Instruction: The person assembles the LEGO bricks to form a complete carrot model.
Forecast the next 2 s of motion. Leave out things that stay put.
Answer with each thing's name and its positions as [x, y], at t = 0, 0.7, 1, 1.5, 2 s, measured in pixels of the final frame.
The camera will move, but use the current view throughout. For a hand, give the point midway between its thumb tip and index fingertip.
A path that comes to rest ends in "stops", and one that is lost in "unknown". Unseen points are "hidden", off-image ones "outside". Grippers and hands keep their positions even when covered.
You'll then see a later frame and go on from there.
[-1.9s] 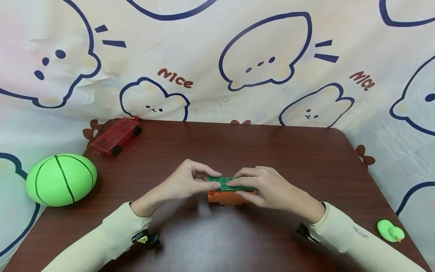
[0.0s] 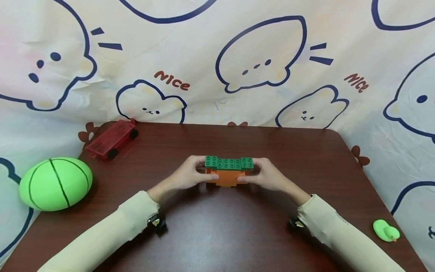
left hand: [215, 173] [212, 167] [209, 165] [211, 170] [213, 169]

